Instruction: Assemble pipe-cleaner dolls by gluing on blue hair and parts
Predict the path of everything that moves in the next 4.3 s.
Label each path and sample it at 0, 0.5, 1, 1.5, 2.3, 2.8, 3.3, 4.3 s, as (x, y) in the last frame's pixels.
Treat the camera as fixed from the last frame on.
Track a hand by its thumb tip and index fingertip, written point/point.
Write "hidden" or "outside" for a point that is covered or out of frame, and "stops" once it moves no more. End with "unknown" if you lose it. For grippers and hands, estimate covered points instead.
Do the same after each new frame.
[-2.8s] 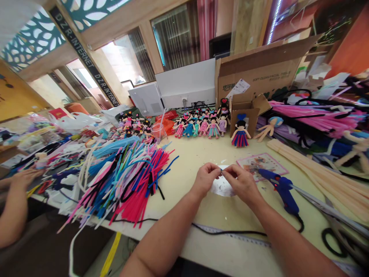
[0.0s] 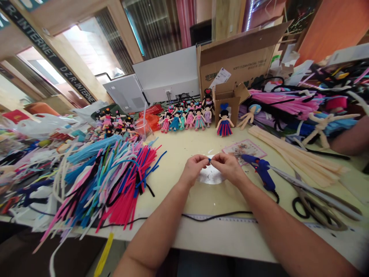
left hand: (209, 160)/(210, 160) (208, 167)/(208, 168) (209, 164)/(208, 165) (210, 158)/(207, 158) (209, 165)/(208, 166) (211, 159)/(207, 161) (210, 157)/(207, 159) (210, 164)/(209, 164)

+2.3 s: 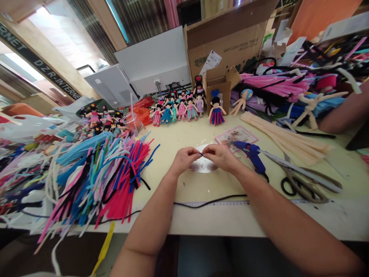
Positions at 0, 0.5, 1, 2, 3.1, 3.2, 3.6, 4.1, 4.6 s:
left hand: (201, 156)/(200, 156) (202, 150)/(199, 151) (201, 148)/(199, 149) (202, 154)/(201, 154) (202, 151)/(201, 150) (202, 151)/(201, 150) (201, 150)/(201, 150) (201, 154)/(200, 154) (201, 153)/(199, 156)
right hand: (205, 155)/(203, 156) (203, 150)/(204, 148) (202, 149)/(203, 150) (203, 153)/(205, 155) (202, 150)/(204, 153) (202, 151)/(204, 153) (201, 149)/(205, 152) (202, 153)/(205, 155) (202, 153)/(205, 156)

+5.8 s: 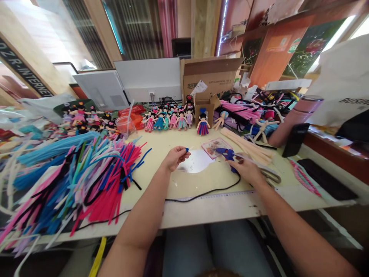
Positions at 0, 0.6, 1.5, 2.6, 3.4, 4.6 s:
blue hot glue gun: (228, 155) (232, 153) (208, 143) (207, 147) stops
right hand: (230, 160)/(234, 157) (224, 152)/(225, 155) (205, 145)/(202, 149) (203, 150)/(199, 154) stops

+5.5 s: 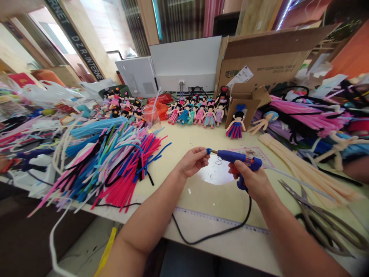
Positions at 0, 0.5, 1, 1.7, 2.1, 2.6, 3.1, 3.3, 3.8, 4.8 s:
blue hot glue gun: (240, 161) (240, 161) (240, 161) (240, 161) (240, 160) (240, 161) (255, 154) (258, 155) (255, 165) (257, 168)
right hand: (233, 160)/(229, 166) (233, 160)/(230, 167) (232, 161)/(233, 170) (232, 161)/(232, 169) (232, 162)/(231, 170) (233, 163)/(232, 170) (248, 152)/(243, 159) (251, 154)/(249, 158) (245, 164)/(244, 162) (311, 224)/(321, 205)

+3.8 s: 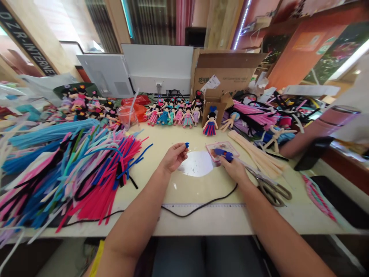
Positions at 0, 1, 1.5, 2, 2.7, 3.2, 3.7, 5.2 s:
black-handled scissors: (262, 185) (262, 185) (263, 186) (267, 186) (230, 198) (197, 154) stops
right hand: (219, 156)/(218, 155) (264, 193)/(268, 177) (268, 188)/(267, 185) (265, 190)/(263, 183) (234, 209)/(222, 192) (200, 154)/(193, 149) (200, 159)/(191, 151) (200, 160)/(192, 147)

